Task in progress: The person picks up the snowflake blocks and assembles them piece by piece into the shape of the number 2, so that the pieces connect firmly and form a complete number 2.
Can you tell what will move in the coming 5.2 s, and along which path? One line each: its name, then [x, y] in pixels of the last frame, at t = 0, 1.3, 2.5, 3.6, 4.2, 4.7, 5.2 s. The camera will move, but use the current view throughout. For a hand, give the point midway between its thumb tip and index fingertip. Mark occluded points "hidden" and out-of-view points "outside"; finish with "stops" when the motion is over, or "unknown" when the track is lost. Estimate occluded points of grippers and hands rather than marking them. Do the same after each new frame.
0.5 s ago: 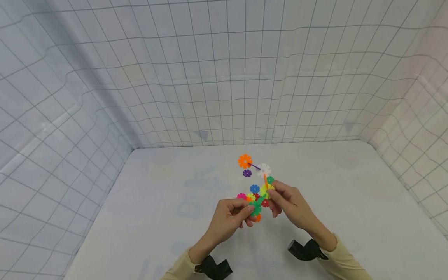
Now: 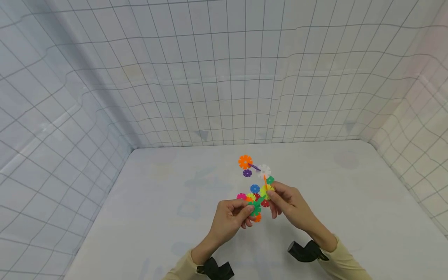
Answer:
multicolored snowflake block chain: [265, 180] [256, 175] [276, 155] [272, 161] [270, 159] [266, 161] [259, 165]
green snowflake block: [255, 208] [251, 202] [277, 185] [282, 191] [275, 189] [269, 191] [268, 194]
orange snowflake block: hidden [247, 211] [247, 211] [244, 209] [254, 205] [258, 201] [258, 202]
left hand: [247, 211] [242, 201] [242, 210] [239, 210] [246, 206] stops
right hand: [261, 199] [248, 206] [274, 187] [273, 187] [272, 191] [266, 191] [264, 193]

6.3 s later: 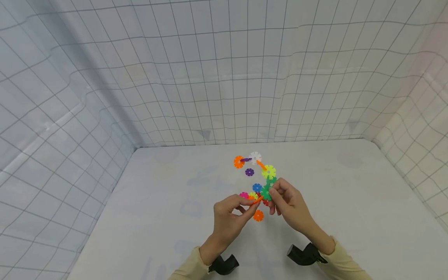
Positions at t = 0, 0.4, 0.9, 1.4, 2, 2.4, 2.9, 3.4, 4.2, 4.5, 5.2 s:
multicolored snowflake block chain: [262, 165] [259, 166] [257, 169] [256, 171] [259, 172] [267, 166] [262, 165] [259, 167] [275, 158] [283, 154] [280, 155]
green snowflake block: [267, 193] [265, 195] [265, 197] [264, 198] [265, 199] [270, 194] [267, 195] [265, 197] [277, 188] [283, 183] [281, 184]
orange snowflake block: [257, 202] [256, 203] [258, 204] [258, 207] [256, 205] [254, 202] [257, 201] [256, 203] [255, 197] [243, 207] [239, 211]
left hand: [249, 203] [249, 205] [250, 209] [249, 210] [247, 212] [244, 208] [250, 205] [250, 206] [245, 197] [236, 203] [236, 197]
right hand: [262, 194] [261, 196] [262, 199] [261, 200] [262, 200] [267, 196] [263, 197] [261, 199] [273, 188] [279, 183] [277, 183]

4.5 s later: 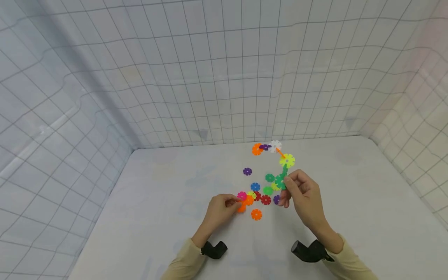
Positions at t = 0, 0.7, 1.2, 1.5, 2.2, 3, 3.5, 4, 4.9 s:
multicolored snowflake block chain: [281, 153] [277, 155] [269, 159] [265, 162] [257, 167] [254, 169] [251, 167] [261, 158] [271, 154]
green snowflake block: [281, 182] [279, 184] [272, 187] [269, 190] [262, 195] [261, 198] [259, 193] [266, 185] [280, 178]
pink snowflake block: [242, 196] [240, 198] [252, 198] [254, 201] [249, 202] [250, 203] [250, 201] [257, 194] [274, 192]
left hand: [235, 203] [235, 197] [243, 198] [245, 203] [246, 204] [248, 208] [245, 206] [242, 201] [234, 210]
right hand: [277, 182] [275, 182] [268, 187] [264, 191] [258, 197] [260, 201] [254, 202] [261, 192] [271, 181]

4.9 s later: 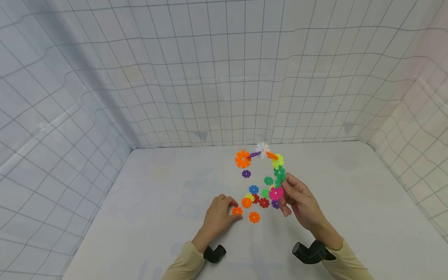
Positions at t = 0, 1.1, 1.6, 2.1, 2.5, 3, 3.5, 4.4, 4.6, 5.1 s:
multicolored snowflake block chain: [272, 156] [270, 164] [275, 163] [273, 164] [270, 163] [264, 162] [263, 160] [263, 164] stops
green snowflake block: [280, 180] [280, 187] [283, 186] [283, 186] [279, 186] [275, 185] [272, 185] [270, 192] stops
orange snowflake block: [237, 212] [237, 211] [245, 213] [251, 212] [261, 215] [260, 210] [257, 203] [255, 205] [256, 205] [259, 206]
pink snowflake block: [276, 194] [278, 203] [284, 203] [283, 203] [279, 200] [272, 199] [267, 197] [264, 201] stops
left hand: [232, 212] [231, 213] [236, 217] [241, 216] [253, 217] [252, 213] [249, 208] stops
right hand: [271, 184] [271, 187] [274, 187] [273, 186] [270, 184] [270, 191] [266, 191] [264, 198] stops

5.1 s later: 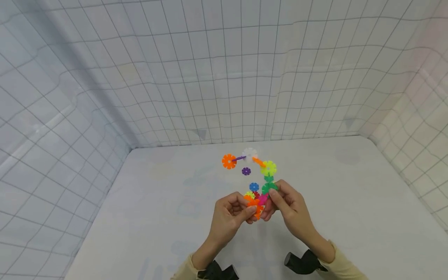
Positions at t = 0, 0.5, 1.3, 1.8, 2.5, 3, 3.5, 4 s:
multicolored snowflake block chain: [260, 163] [258, 160] [249, 160] [262, 149] [272, 142] [273, 142] [273, 141] [267, 147]
green snowflake block: [269, 190] [267, 187] [262, 184] [274, 174] [284, 166] [286, 167] [285, 167] [280, 171]
orange snowflake block: [255, 207] [254, 203] [250, 201] [261, 191] [270, 184] [271, 184] [271, 184] [265, 188]
pink snowflake block: [262, 200] [260, 198] [256, 194] [268, 184] [278, 176] [279, 177] [279, 177] [273, 181]
orange snowflake block: [256, 216] [256, 216] [256, 216] [256, 216] [256, 216] [252, 216] [255, 196] [254, 197]
left hand: [246, 208] [246, 204] [242, 202] [244, 200] [252, 215] [248, 217] [246, 197] [244, 197]
right hand: [262, 195] [261, 194] [246, 205] [258, 195] [267, 188] [269, 188] [269, 188] [263, 192]

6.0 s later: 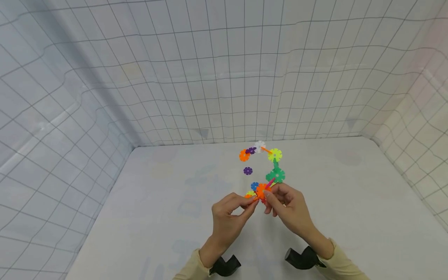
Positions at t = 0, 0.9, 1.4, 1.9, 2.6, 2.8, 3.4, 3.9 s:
multicolored snowflake block chain: [267, 151] [264, 151] [262, 148] [277, 138] [277, 135] [275, 136] [274, 137] [277, 134]
green snowflake block: [277, 176] [276, 176] [275, 171] [289, 160] stops
orange snowflake block: [262, 191] [262, 193] [264, 187] [277, 176] [281, 176] stops
pink snowflake block: [271, 184] [271, 185] [270, 179] [284, 169] [288, 167] stops
orange snowflake block: [255, 198] [257, 200] [258, 197] [272, 184] [277, 185] stops
yellow snowflake block: [251, 193] [251, 193] [251, 193] [251, 193] [246, 197] [244, 203] [244, 201] [261, 197]
orange snowflake block: [248, 197] [248, 197] [248, 197] [248, 197] [246, 205] [241, 207] [236, 209] hidden
left hand: [248, 202] [251, 203] [248, 202] [242, 191] [243, 198] [240, 201] [239, 199] [249, 197]
right hand: [259, 197] [259, 200] [260, 193] [273, 181] [279, 180] stops

